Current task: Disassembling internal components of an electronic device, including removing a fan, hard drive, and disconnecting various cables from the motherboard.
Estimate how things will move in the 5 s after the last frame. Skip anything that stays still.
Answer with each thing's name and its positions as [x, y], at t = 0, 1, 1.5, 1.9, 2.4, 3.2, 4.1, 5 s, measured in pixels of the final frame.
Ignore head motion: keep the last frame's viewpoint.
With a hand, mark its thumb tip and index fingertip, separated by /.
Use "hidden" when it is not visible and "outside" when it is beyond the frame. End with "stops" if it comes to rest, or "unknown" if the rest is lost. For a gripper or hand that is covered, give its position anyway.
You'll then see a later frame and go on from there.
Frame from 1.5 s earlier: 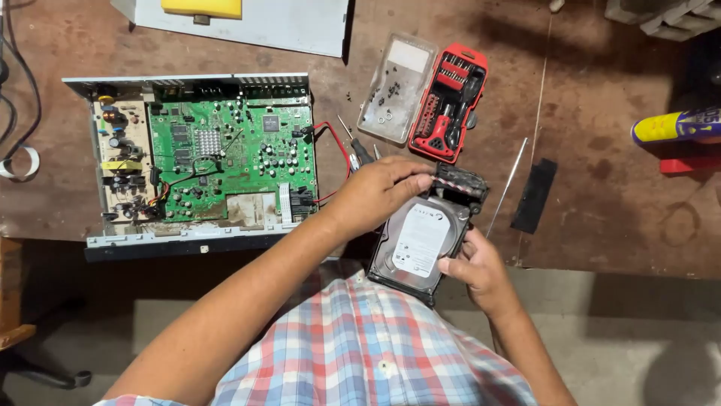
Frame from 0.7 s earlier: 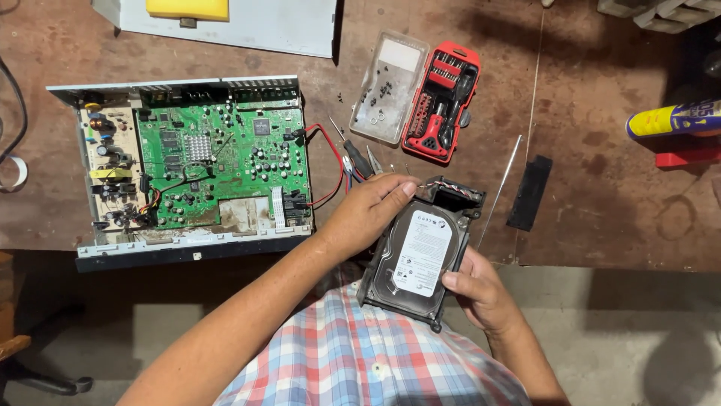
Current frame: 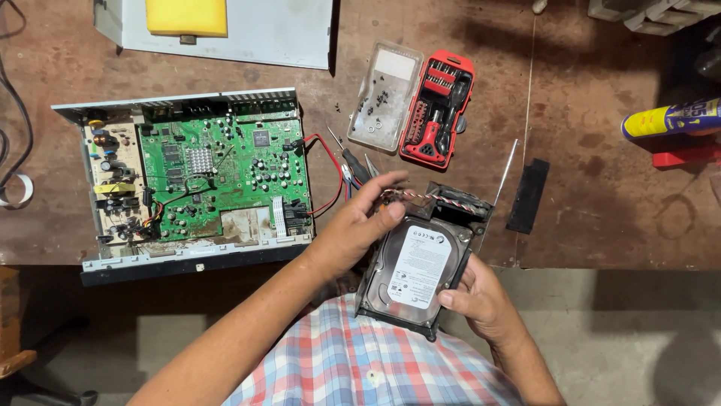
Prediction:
hard drive in black bracket: [419, 265] [438, 251] [564, 162] [529, 115] [511, 107] [491, 121] [491, 121] hidden
flat black plastic strip: [527, 196] [527, 196] [527, 196] [527, 196] [527, 196] [592, 194] hidden hidden
long thin metal rod: [499, 192] [499, 192] [499, 192] [499, 192] [499, 192] [556, 182] hidden hidden
left hand: [401, 208]/[408, 176] [375, 236]/[368, 205] [296, 298]/[296, 282] [284, 319]/[282, 304] [292, 318]/[291, 300] [302, 311]/[300, 293] outside [60, 210]/[66, 197]
right hand: [441, 297]/[432, 252] [471, 277]/[456, 243] [586, 193]/[570, 171] [545, 140]/[537, 128] [531, 132]/[515, 142] [556, 208]/[558, 195] [433, 261]/[430, 241] [365, 216]/[360, 229]

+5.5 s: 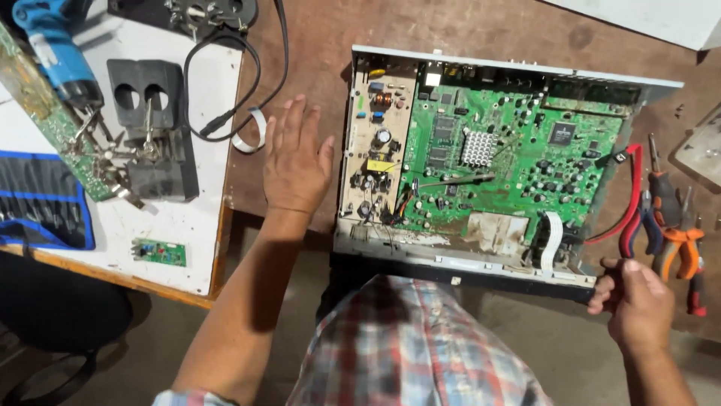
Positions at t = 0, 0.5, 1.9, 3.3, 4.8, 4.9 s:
black power connector with colored wires: [399, 209] [399, 209] [399, 209] [389, 173] [393, 192] [392, 193]
left hand: [330, 137]/[317, 108] [328, 135]/[315, 105] [329, 133]/[316, 105] [394, 193]/[377, 194] [403, 212]/[382, 214] [400, 210]/[381, 212]
right hand: [630, 261]/[607, 265] [628, 267]/[610, 266] [546, 246]/[545, 240] [475, 225]/[477, 215] [446, 211]/[452, 199] [445, 212]/[455, 201]

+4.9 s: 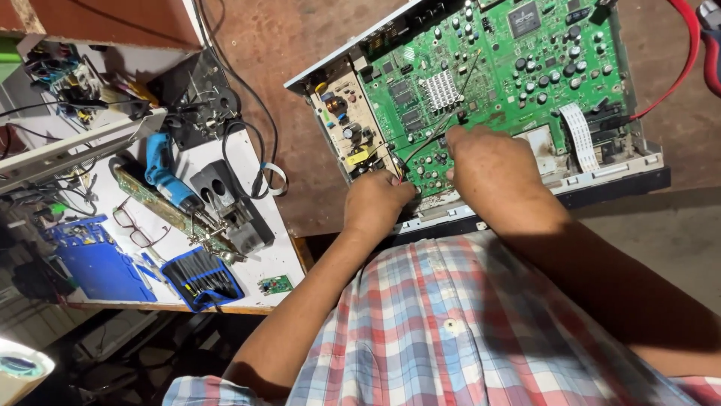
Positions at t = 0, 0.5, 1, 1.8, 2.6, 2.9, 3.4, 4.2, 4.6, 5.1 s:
gray cable with black end: [428, 140] [426, 141] [422, 143] [419, 146] stops
left hand: [409, 191]/[396, 200] [414, 191]/[399, 198] [409, 192]/[395, 201] [394, 187]/[391, 205] [386, 193]/[385, 195] [394, 194]/[392, 186] [406, 201]/[393, 195] [398, 190]/[385, 195] [406, 191]/[398, 204] [408, 190]/[399, 207]
right hand: [452, 173]/[458, 158] [451, 173]/[456, 157] [448, 173]/[456, 157] [455, 178]/[454, 158] [445, 175]/[450, 160] stops

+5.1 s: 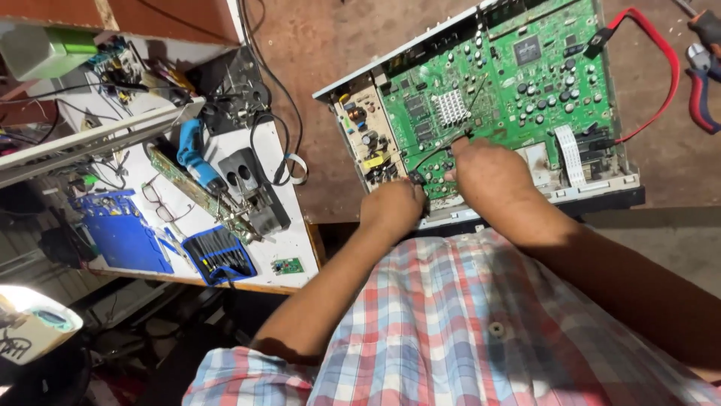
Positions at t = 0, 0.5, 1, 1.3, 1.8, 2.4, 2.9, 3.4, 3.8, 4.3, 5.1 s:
gray cable with black end: [434, 152] [434, 153] [432, 159] [424, 163] [440, 191] [441, 202] [432, 211] [451, 189] [449, 200] [467, 187] [470, 189]
black power connector with colored wires: [416, 179] [412, 195] [405, 203] [404, 201] [402, 192] [403, 190] [404, 187] [412, 184] [409, 186] [414, 187] [420, 196]
left hand: [421, 187]/[411, 202] [410, 212]/[412, 209] [403, 219]/[404, 200] [400, 211]/[401, 196] [394, 201]/[395, 189] [394, 198]/[395, 189] [394, 195]/[395, 186] [402, 193]/[397, 186] [401, 196]/[395, 191] [405, 198]/[396, 193] [408, 201]/[396, 194]
right hand: [453, 176]/[467, 160] [453, 179]/[468, 161] [455, 175]/[467, 164] [454, 167]/[449, 150] [452, 200]/[462, 191] [441, 177]/[446, 164] [441, 191]/[434, 191] [459, 168]/[458, 150] [474, 169]/[459, 171] [489, 173]/[501, 143] [498, 201]/[498, 188]

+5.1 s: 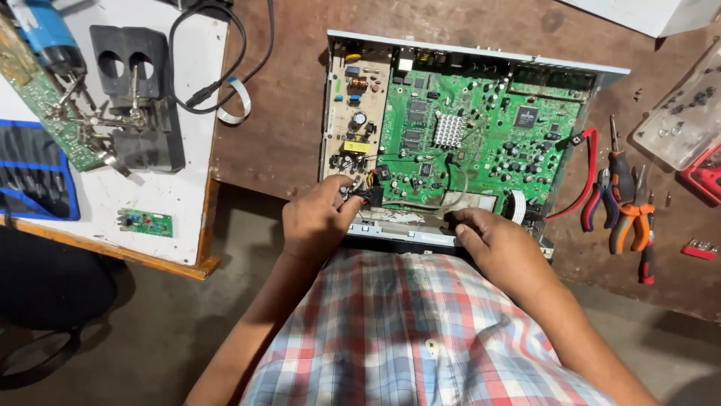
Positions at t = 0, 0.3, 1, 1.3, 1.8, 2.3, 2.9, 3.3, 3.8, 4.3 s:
gray cable with black end: [426, 208] [428, 204] [422, 198] [423, 199] [420, 192] [422, 191] [388, 208] [267, 241] [296, 235] [296, 235]
left hand: [358, 196]/[348, 183] [357, 199]/[347, 185] [399, 151]/[394, 134] [330, 97]/[331, 82] [322, 81]/[319, 69] [320, 78]/[319, 67] [318, 77]/[318, 68] [321, 80]/[320, 67] [317, 85]/[318, 69] [314, 80]/[311, 69]
right hand: [459, 229]/[454, 216] [461, 203]/[458, 189] [449, 167]/[459, 167] [452, 166]/[459, 170] [447, 157]/[462, 171] [450, 157]/[464, 172] [404, 224]/[405, 230] [257, 252]/[261, 258] [321, 294]/[321, 274] [550, 224]/[553, 209]

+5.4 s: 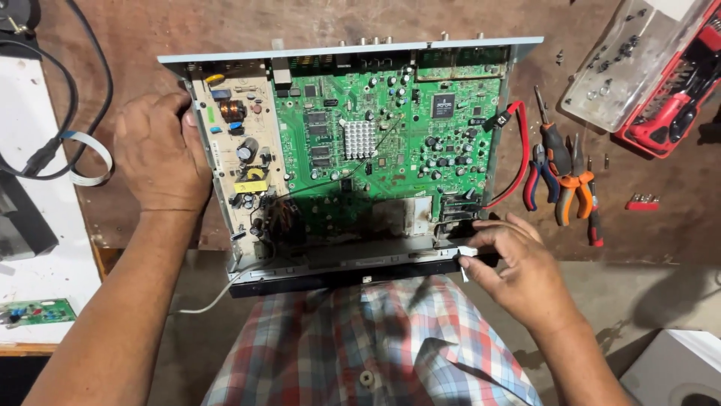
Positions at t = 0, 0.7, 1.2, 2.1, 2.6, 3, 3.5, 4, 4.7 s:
red SATA cable: [525, 156] [526, 144] [527, 139] [531, 128] [601, 55] [588, 66] stops
white flat ribbon cable: [465, 257] [454, 214] [454, 214] [454, 214] [454, 214] [454, 214] hidden hidden hidden
right hand: [461, 264]/[475, 246] [466, 215]/[483, 190] [464, 208]/[488, 193] [536, 183]/[537, 160] [610, 134]/[612, 117] [498, 154]/[508, 128] [400, 192]/[403, 145] [387, 200]/[389, 161] [376, 192]/[375, 173]

